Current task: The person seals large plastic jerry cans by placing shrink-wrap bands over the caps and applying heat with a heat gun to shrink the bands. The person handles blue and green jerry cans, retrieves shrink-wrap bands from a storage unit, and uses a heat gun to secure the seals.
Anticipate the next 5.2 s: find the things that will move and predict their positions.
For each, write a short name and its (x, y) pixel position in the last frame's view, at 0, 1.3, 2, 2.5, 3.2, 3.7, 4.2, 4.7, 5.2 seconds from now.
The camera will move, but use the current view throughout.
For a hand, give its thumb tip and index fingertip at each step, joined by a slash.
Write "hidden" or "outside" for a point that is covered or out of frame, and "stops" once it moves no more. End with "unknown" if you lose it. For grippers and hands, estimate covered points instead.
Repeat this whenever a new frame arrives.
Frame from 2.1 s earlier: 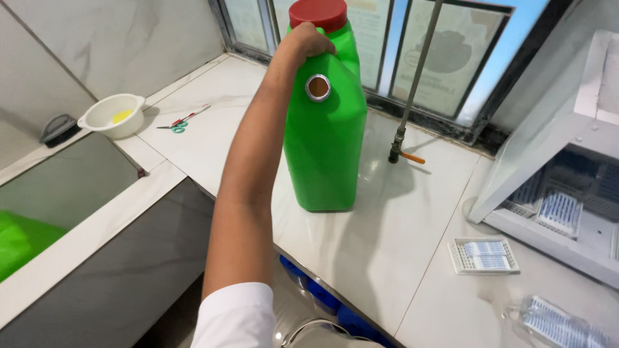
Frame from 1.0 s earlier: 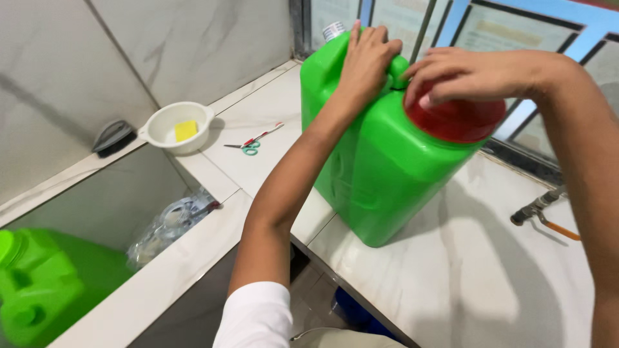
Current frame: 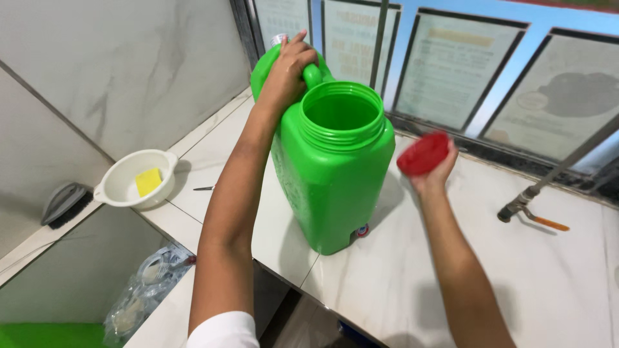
large green jerry can: (329, 159) (593, 309) stops
red screw cap: (424, 155) (385, 220) stops
left hand: (319, 67)/(320, 59) (356, 274)/(368, 266) outside outside outside outside outside outside outside
right hand: (457, 132)/(434, 123) (409, 213)/(409, 202) outside outside outside outside outside outside outside

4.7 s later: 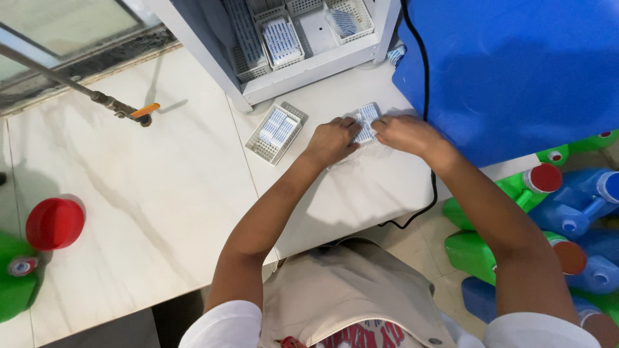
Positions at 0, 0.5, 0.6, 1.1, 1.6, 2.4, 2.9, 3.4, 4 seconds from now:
clear plastic pack of shrink bands: (365, 123) (368, 124) (368, 127) (357, 131) (356, 132) (366, 125) (365, 127) (365, 134) (349, 134)
blue-printed shrink band: hidden (379, 126) (376, 127) (286, 123) (284, 120) hidden hidden hidden hidden
blue-printed shrink band: hidden hidden hidden hidden hidden hidden hidden (371, 121) (281, 117)
left hand: (357, 147)/(358, 128) (375, 132)/(375, 112) (368, 135)/(371, 120) (283, 130)/(280, 124) (284, 127)/(281, 122) (358, 148)/(361, 116) (357, 151)/(358, 116) (366, 128)/(368, 112) (270, 117)/(271, 116)
right hand: (380, 136)/(382, 130) (384, 134)/(386, 123) (383, 128)/(384, 120) (325, 115)/(320, 104) (386, 141)/(380, 129) (379, 143)/(377, 125) (383, 126)/(385, 122) (378, 123)/(381, 115) (345, 127)/(337, 114)

